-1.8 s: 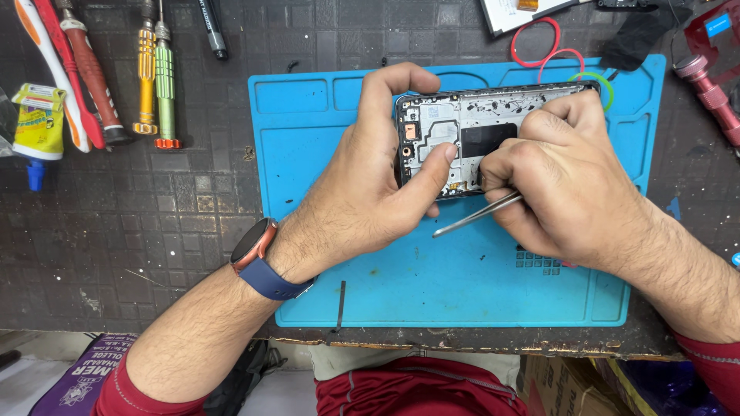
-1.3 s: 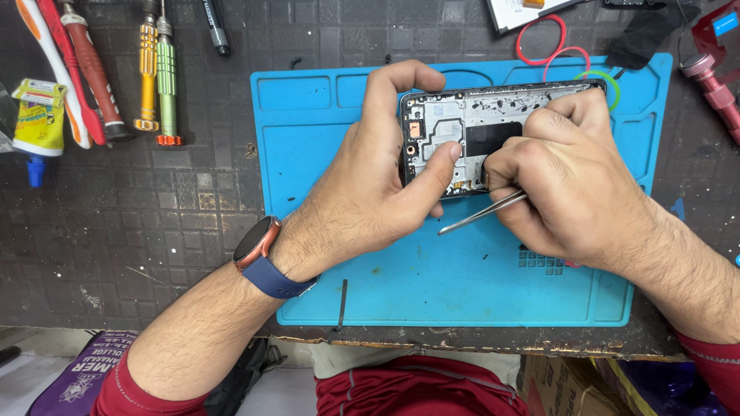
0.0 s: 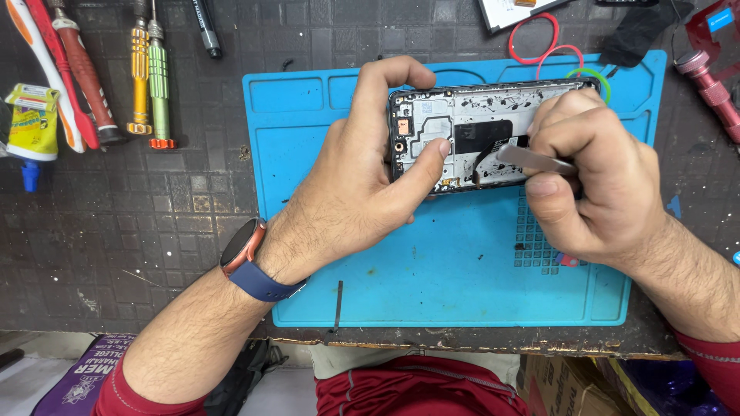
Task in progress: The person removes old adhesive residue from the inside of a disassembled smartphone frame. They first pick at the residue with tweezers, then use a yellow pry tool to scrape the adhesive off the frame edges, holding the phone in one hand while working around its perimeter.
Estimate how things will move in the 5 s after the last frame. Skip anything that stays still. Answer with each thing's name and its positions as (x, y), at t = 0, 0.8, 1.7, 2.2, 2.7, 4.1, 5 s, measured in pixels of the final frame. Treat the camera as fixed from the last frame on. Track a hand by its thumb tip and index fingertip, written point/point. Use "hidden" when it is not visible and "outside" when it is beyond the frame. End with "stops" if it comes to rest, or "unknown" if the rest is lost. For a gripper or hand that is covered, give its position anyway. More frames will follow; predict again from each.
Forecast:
disassembled smartphone frame: (495, 136) (493, 136) (489, 139) (485, 134) (485, 156) (479, 150) (435, 73)
metal tweezers: (549, 164) (549, 154) (611, 84) (574, 127) (597, 217) (568, 228) hidden
thin black adhesive strip: hidden hidden (544, 110) (525, 116) (451, 97) stops
left hand: (439, 148)/(420, 77) (419, 143)/(404, 95) (448, 211)/(456, 99) (443, 194)/(440, 84) (459, 166)/(427, 143) (455, 161)/(426, 135) (340, 59)/(338, 38)
right hand: (526, 172)/(547, 154) (510, 159)/(538, 145) (566, 111)/(584, 114) (533, 149)/(578, 108) (542, 168)/(559, 152) (547, 157)/(527, 153) (614, 140)/(654, 89)

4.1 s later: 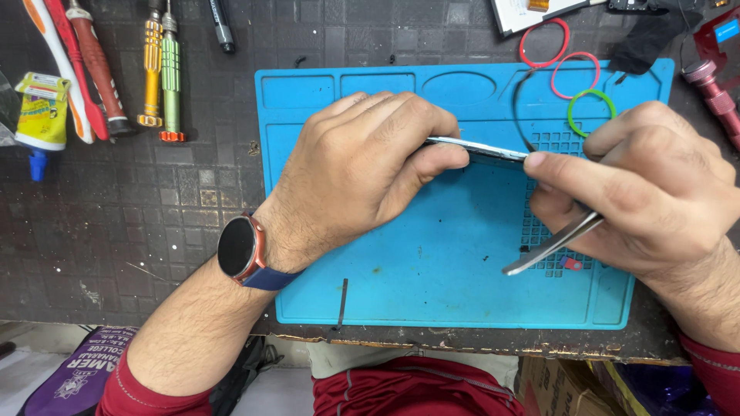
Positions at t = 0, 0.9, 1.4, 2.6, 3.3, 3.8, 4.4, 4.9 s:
disassembled smartphone frame: (486, 153) (447, 74) (405, 47) (483, 211) (479, 207) (478, 209) (478, 213) (494, 202)
metal tweezers: (572, 232) hidden hidden outside (736, 53) (729, 53) (731, 50) outside
left hand: (463, 162)/(434, 136) (355, 57)/(353, 37) (328, 54)/(336, 31) (425, 234)/(434, 195) (428, 230)/(435, 189) (426, 233)/(428, 195) (424, 240)/(443, 188) (423, 227)/(458, 149)
right hand: (552, 161)/(533, 157) (620, 145)/(660, 97) (638, 130)/(660, 96) outside/(716, 71) (691, 87)/(656, 74) (679, 84)/(644, 78) (680, 86)/(642, 80) outside/(709, 77)

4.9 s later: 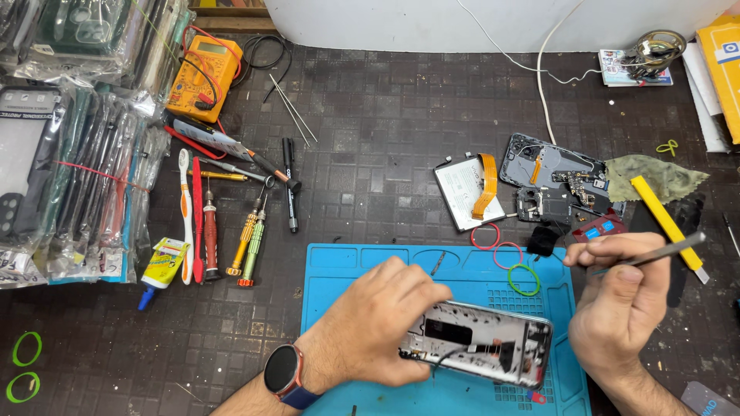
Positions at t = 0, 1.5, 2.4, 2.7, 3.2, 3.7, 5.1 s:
disassembled smartphone frame: (474, 341) (430, 278) (409, 298) (393, 308) (397, 317) (392, 337) (391, 323)
metal tweezers: (642, 257) (602, 264) (565, 366) (577, 354) (580, 357) (580, 366) (556, 362)
left hand: (419, 364)/(441, 297) (408, 327)/(452, 275) (427, 355)/(436, 264) outside/(433, 282) outside/(445, 303) outside/(436, 317) (454, 401)/(439, 305)
right hand: (630, 264)/(601, 254) (553, 276)/(561, 257) (499, 359)/(525, 340) (515, 347)/(545, 330) (512, 348)/(542, 331) (506, 357)/(536, 339) (484, 344)/(508, 334)

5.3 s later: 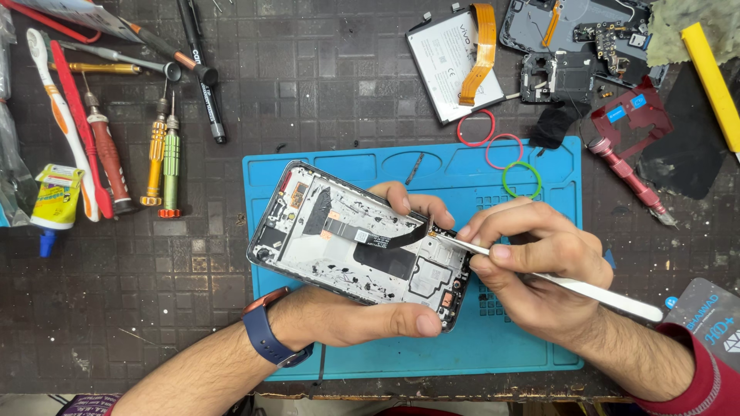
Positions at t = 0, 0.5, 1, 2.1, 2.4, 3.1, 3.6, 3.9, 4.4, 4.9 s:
disassembled smartphone frame: (358, 246) (365, 238) (366, 233) (378, 217) (375, 216) (267, 178) (209, 163) (278, 167) (353, 189) (367, 199)
metal tweezers: (549, 275) (562, 276) (575, 258) (604, 233) (607, 227) hidden hidden hidden hidden hidden
yellow utility knife: (713, 90) (713, 90) (713, 90) (713, 90) (713, 90) (713, 90) (713, 90) (713, 90) (698, 87) hidden
left hand: (430, 328)/(417, 217) (437, 311)/(425, 208) (432, 279)/(431, 204) (421, 261)/(445, 202) (420, 260)/(440, 199) (301, 217)/(333, 151) (145, 180)/(232, 120) (314, 178)/(348, 130) (392, 217)/(407, 179) (409, 232)/(420, 197)
right hand: (472, 257)/(500, 249) (483, 262)/(514, 245) (501, 251)/(536, 228) (548, 237)/(566, 208) (563, 232)/(569, 204) (713, 67)/(702, 71) (720, 67)/(716, 69) (725, 71)/(724, 74) (712, 67)/(713, 69) unknown

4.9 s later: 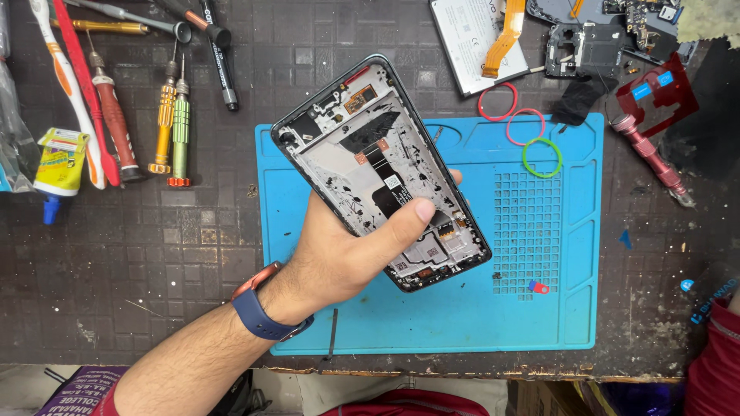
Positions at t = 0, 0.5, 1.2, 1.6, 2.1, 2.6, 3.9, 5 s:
disassembled smartphone frame: (382, 173) (384, 170) (394, 177) (395, 174) (395, 177) (403, 179) (414, 211) (406, 210)
yellow utility knife: hidden hidden (636, 242) (632, 236) (631, 240) (634, 225) (605, 282) (575, 302)
left hand: (425, 208)/(435, 173) (418, 206)/(424, 142) (427, 208)/(431, 144) (429, 210)/(434, 149) (429, 213)/(435, 161) (436, 218)/(448, 169) (449, 242)/(447, 190) (445, 237)/(442, 180)

